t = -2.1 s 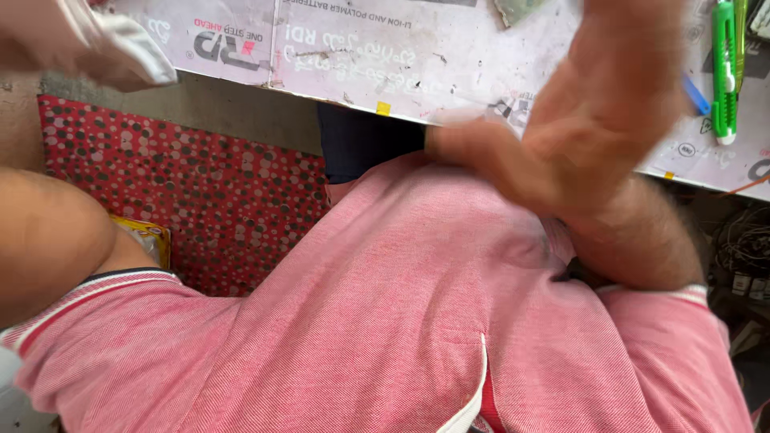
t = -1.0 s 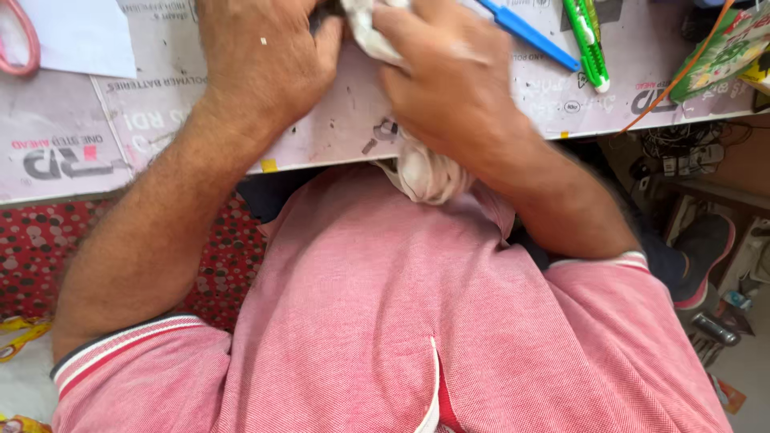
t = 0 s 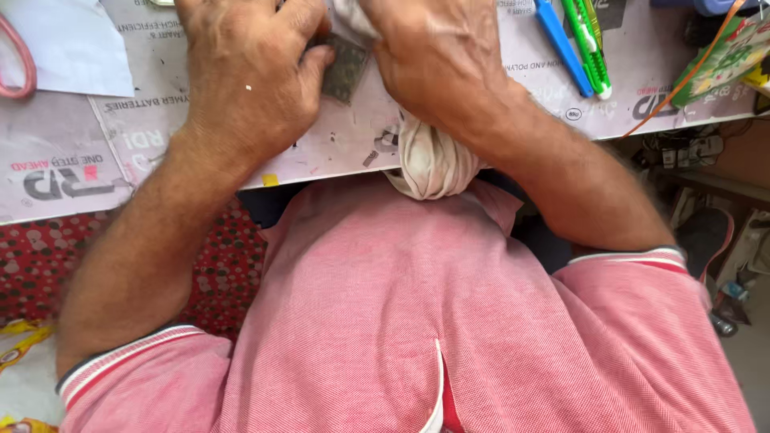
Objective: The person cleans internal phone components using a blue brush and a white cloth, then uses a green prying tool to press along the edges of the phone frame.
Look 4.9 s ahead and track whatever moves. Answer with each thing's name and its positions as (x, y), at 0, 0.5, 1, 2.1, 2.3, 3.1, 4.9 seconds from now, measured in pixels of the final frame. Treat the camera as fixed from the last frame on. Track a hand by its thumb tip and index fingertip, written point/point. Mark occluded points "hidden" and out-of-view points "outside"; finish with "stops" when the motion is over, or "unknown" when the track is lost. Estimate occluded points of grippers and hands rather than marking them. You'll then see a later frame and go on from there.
white cloth: (427, 150) (414, 158) (401, 166) (467, 147) (357, 90) (369, 95) (372, 189)
dark and gold phone keypad: (343, 67) (291, 49) hidden (289, 23) hidden hidden hidden
left hand: (322, 57)/(315, 41) (248, 61)/(243, 52) outside (224, 6)/(210, 24) (183, 2)/(179, 36) (170, 12)/(164, 41) unknown

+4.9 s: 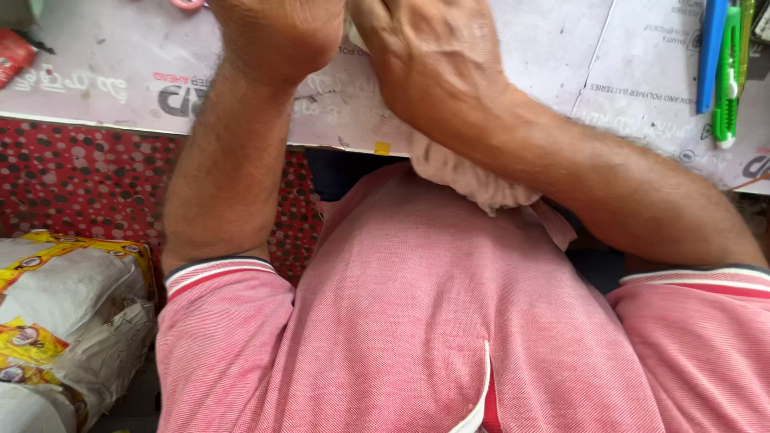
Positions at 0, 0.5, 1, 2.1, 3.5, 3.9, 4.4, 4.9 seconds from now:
white cloth: (463, 171) (419, 185) (471, 174) (492, 138) (502, 139) (496, 143) (496, 151) (497, 151)
dark and gold phone keypad: hidden hidden outside hidden hidden hidden (506, 5) (498, 6)
right hand: (385, 37)/(369, 12) (303, 89)/(297, 66) (452, 79)/(437, 58) (504, 32)/(504, 10) (515, 22)/(506, 1) (524, 33)/outside (492, 58)/(490, 25) (501, 41)/(495, 10)

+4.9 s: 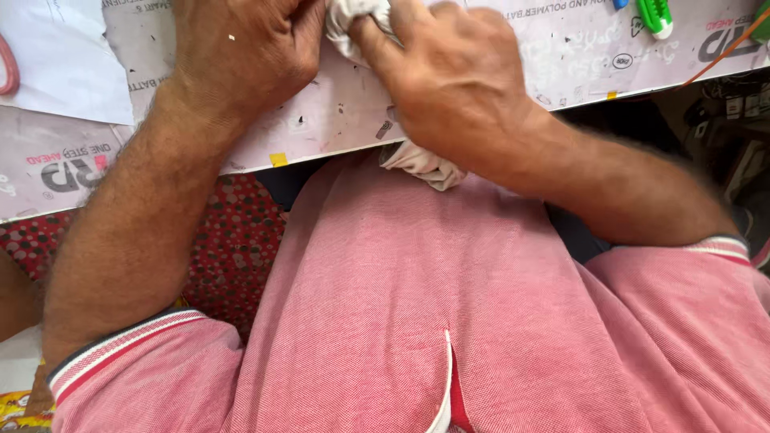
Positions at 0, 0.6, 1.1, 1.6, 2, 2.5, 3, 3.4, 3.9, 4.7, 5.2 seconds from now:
white cloth: (421, 162) (438, 142) (437, 134) (434, 121) (415, 149) (468, 97) (412, 131) (404, 153) (424, 126) (416, 144) (436, 137)
dark and gold phone keypad: (362, 21) (354, 25) (339, 32) (339, 32) (339, 32) (339, 32) (322, 15) (335, 28) (354, 46) (329, 41) (337, 28)
left hand: (316, 6)/(316, 8) (322, 16)/(326, 16) (371, 44)/outside (476, 221)/(397, 213) (322, 37)/(332, 71) (302, 0)/(293, 5) (315, 32)/(317, 20) (306, 28)/(317, 26) (306, 30)/outside (305, 47)/(326, 32) (317, 52)/(319, 26)
right hand: (385, 50)/(366, 21) (423, 28)/outside unknown

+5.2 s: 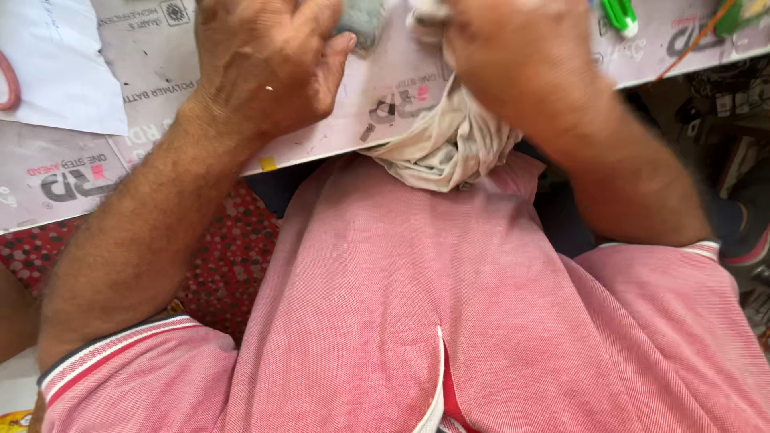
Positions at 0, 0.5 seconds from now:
white cloth: (448, 135) (437, 152)
dark and gold phone keypad: (359, 22) (359, 41)
left hand: (329, 45)/(333, 19) (324, 25)/(344, 21)
right hand: (442, 27)/(441, 24) (388, 28)/(395, 16)

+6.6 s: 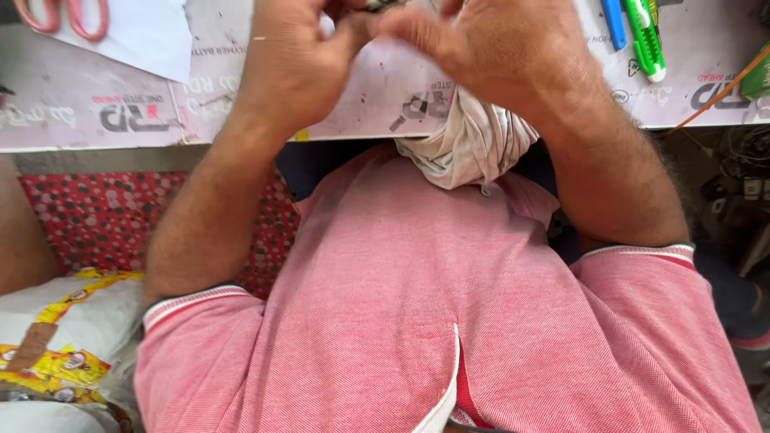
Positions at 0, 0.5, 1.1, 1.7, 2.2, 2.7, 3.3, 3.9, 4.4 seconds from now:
white cloth: (472, 135) (472, 135) (472, 135) (472, 135) (472, 135) (472, 135) (472, 135) (472, 135) (475, 102)
dark and gold phone keypad: (383, 5) outside outside outside outside outside outside hidden hidden
left hand: (369, 22)/(362, 16) outside outside outside outside outside outside outside (274, 1)/(249, 11)
right hand: (412, 32)/(453, 27) (361, 14)/outside (346, 4)/outside outside outside outside outside outside (500, 24)/(509, 10)

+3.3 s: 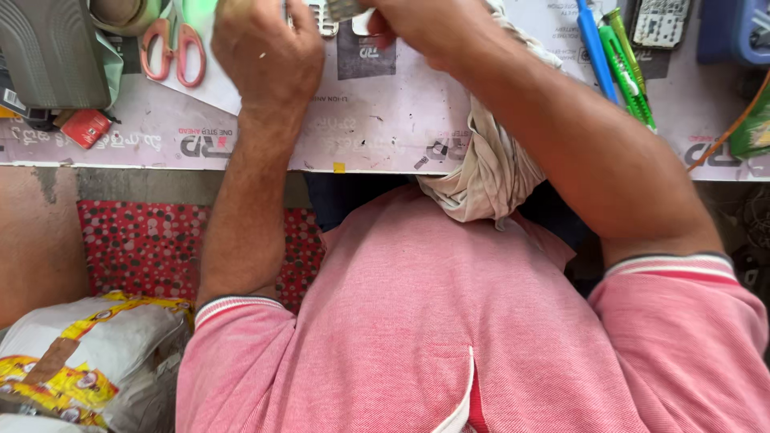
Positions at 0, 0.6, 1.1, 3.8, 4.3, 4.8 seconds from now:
white cloth: (491, 150) (491, 150) (461, 142) hidden hidden hidden
dark and gold phone keypad: (345, 8) hidden hidden (442, 98) (490, 101) (495, 93)
white phone front frame: (319, 12) (315, 22) hidden hidden (389, 42) (399, 36)
left hand: outside/(281, 5) (269, 15)/(262, 37) (304, 62)/(283, 70) unknown
right hand: outside/(353, 17) (353, 6)/(377, 28) (492, 78)/(499, 67) (459, 102)/(463, 107) (497, 100)/(524, 103) (498, 101)/(537, 97)

